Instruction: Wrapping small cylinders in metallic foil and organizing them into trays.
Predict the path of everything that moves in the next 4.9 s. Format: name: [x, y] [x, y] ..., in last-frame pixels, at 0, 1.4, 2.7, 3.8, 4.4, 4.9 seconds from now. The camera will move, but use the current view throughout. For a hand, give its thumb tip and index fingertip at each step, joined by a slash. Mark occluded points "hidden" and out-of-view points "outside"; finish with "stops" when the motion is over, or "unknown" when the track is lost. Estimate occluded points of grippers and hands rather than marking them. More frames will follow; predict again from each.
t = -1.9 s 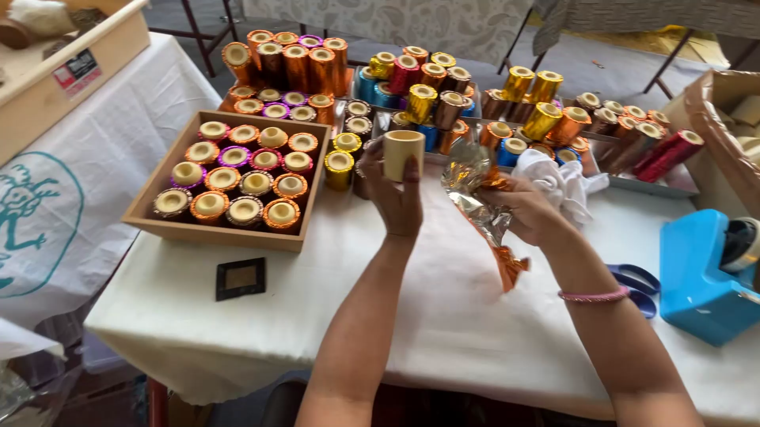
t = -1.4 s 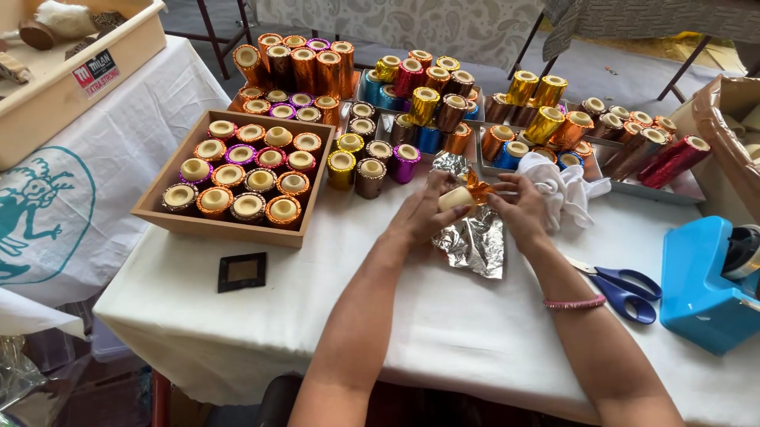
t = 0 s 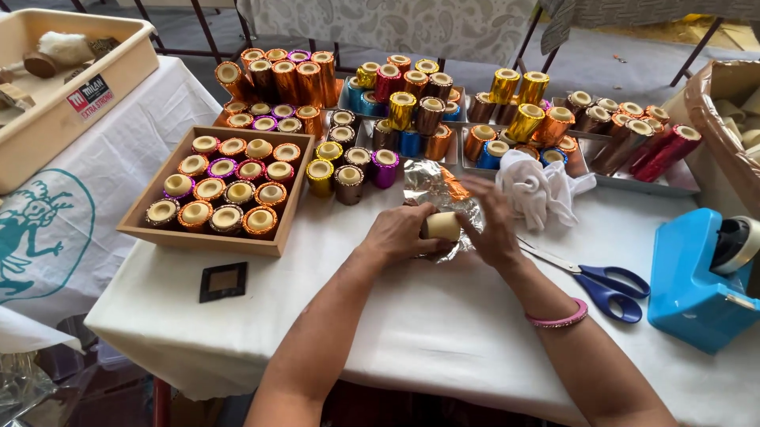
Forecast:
orange and silver foil sheet: [439, 202] [435, 200] [439, 216] [443, 219] [426, 225] [429, 225]
left hand: [445, 246]/[433, 215] [434, 265]/[435, 211] [440, 220]/[430, 218] [436, 215]/[434, 216] [435, 219]/[432, 225] [416, 208]/[409, 191]
right hand: [457, 213]/[467, 184] [453, 239]/[457, 230] [454, 230]/[454, 212] [477, 197]/[482, 177] [437, 255]/[440, 224] [438, 249]/[436, 221]

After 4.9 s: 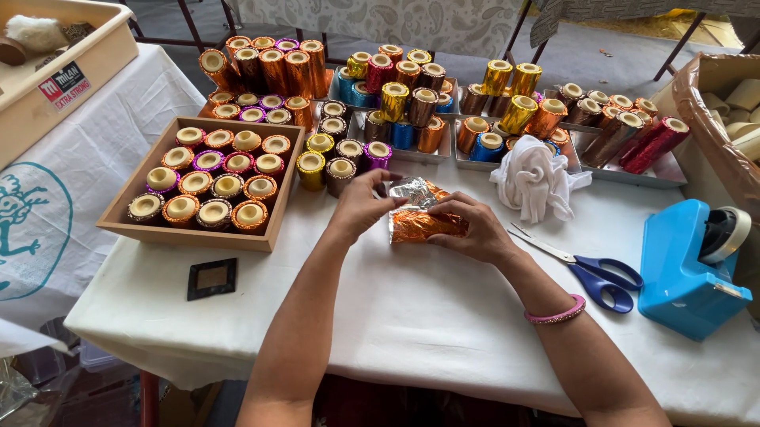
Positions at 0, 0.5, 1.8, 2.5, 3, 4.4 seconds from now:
orange and silver foil sheet: [422, 217] [427, 214] [439, 220] [435, 233] [439, 229] [440, 229]
left hand: [409, 200]/[401, 182] [432, 249]/[425, 212] [432, 235]/[434, 216] [433, 220]/[426, 225] [435, 255]/[430, 222] [429, 241]/[426, 219]
right hand: [431, 241]/[429, 213] [440, 222]/[434, 202] [456, 205]/[465, 189] [440, 249]/[444, 226] [441, 239]/[443, 225] [444, 245]/[449, 221]

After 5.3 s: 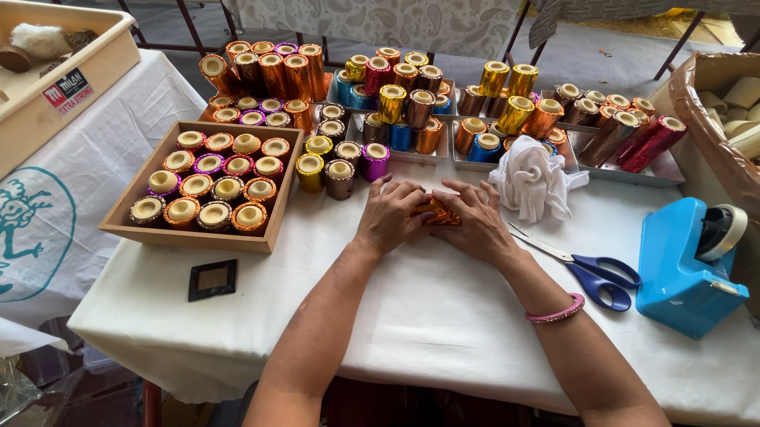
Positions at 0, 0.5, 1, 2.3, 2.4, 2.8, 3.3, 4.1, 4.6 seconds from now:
orange and silver foil sheet: [437, 212] [438, 213] [440, 212] [447, 209] [449, 209] [435, 213] [438, 204] [450, 200] [450, 199]
right hand: [434, 235]/[434, 194] [444, 228]/[446, 193] [444, 219]/[449, 194] [475, 199]/[485, 178] [485, 196]/[496, 172] [441, 228]/[437, 207] [451, 215]/[440, 210] [751, 266]/outside [757, 277]/[744, 281]

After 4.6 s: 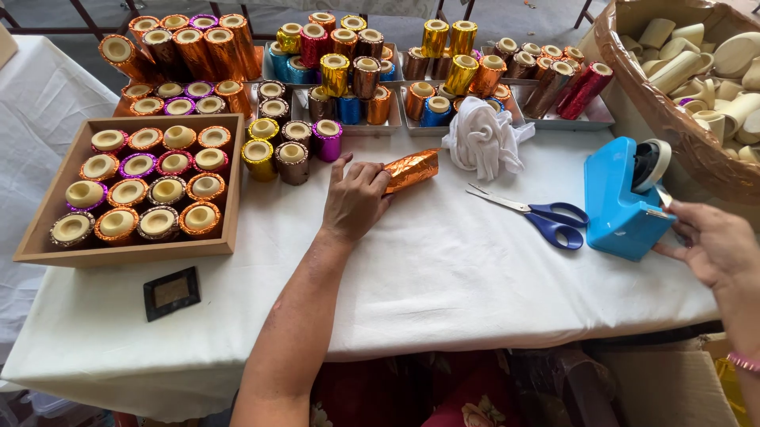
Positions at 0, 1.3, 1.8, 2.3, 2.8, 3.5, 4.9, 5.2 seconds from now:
orange and silver foil sheet: [406, 171] [396, 176] [397, 174] [399, 178] [404, 179] [384, 181] [387, 184] [393, 185]
left hand: [390, 199]/[386, 172] [387, 198]/[382, 177] [390, 198]/[380, 174] [386, 196]/[382, 177] [387, 190]/[391, 186] [391, 187]/[346, 122] [381, 180]/[354, 137] [391, 177]/[363, 138]
right hand: [677, 204]/[667, 209] [398, 170]/[406, 143] [400, 200]/[413, 150] [402, 193]/[390, 143] [398, 196]/[392, 148] [398, 193]/[404, 141] [399, 175]/[402, 145] [400, 178]/[402, 146]

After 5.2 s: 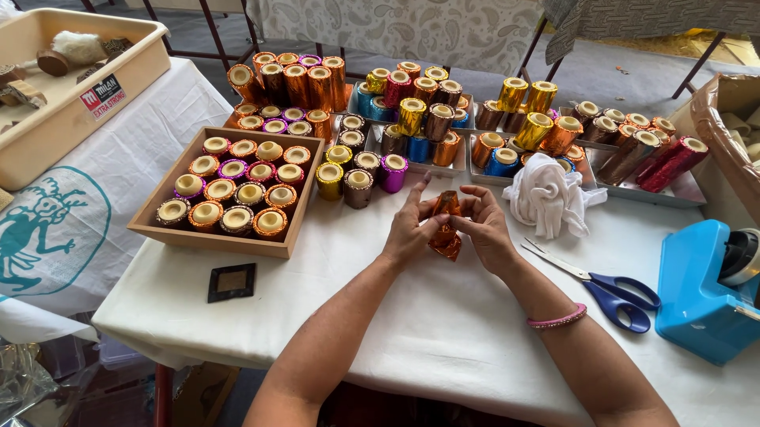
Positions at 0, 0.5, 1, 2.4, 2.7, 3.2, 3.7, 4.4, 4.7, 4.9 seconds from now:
orange and silver foil sheet: [445, 224] [450, 227] [446, 225] [446, 232] [446, 234] [454, 234] [460, 230] stops
left hand: [445, 216]/[425, 175] [445, 224]/[432, 168] [442, 211]/[421, 169] [453, 231]/[437, 205] [450, 232]/[444, 220] [454, 227]/[452, 218] [459, 233]/[454, 222] [465, 234]/[456, 227] stops
right hand: [453, 218]/[461, 188] [473, 197]/[461, 194] [455, 214]/[452, 200] [456, 231]/[445, 219] [453, 233]/[447, 227] [461, 218]/[454, 210] [469, 205]/[468, 200] [524, 178]/[520, 175] [722, 264]/[745, 260] outside

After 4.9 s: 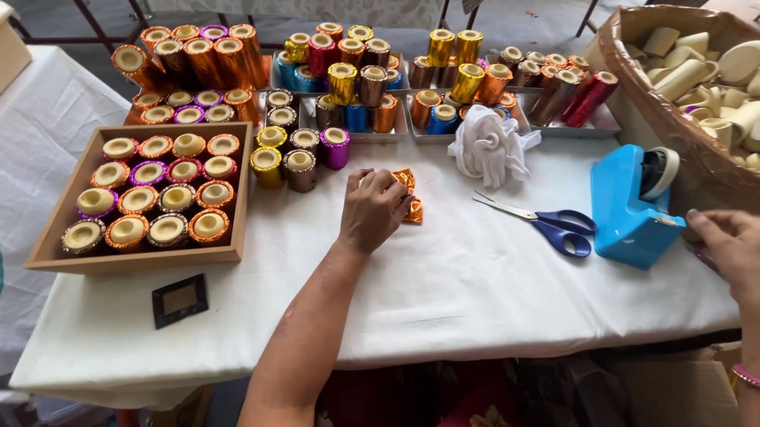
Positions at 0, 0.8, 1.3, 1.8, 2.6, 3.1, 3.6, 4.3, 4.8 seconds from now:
orange and silver foil sheet: [406, 197] [404, 198] [404, 197] [408, 198] [403, 200] [408, 195] [409, 200] [408, 200] [395, 163]
left hand: [412, 198]/[403, 195] [408, 200]/[398, 195] [407, 201]/[398, 195] [408, 200]/[400, 193] [405, 203]/[393, 177] [413, 196]/[403, 182] [419, 197]/[402, 188] [414, 204]/[396, 190] [392, 183]/[362, 143]
right hand: [689, 213]/[699, 220] [675, 224]/[669, 226] [636, 257]/[643, 257] [449, 201]/[437, 184] [404, 187]/[415, 159] [419, 188]/[411, 170] [419, 187]/[423, 170] [420, 174]/[407, 165] [436, 156]/[432, 135]

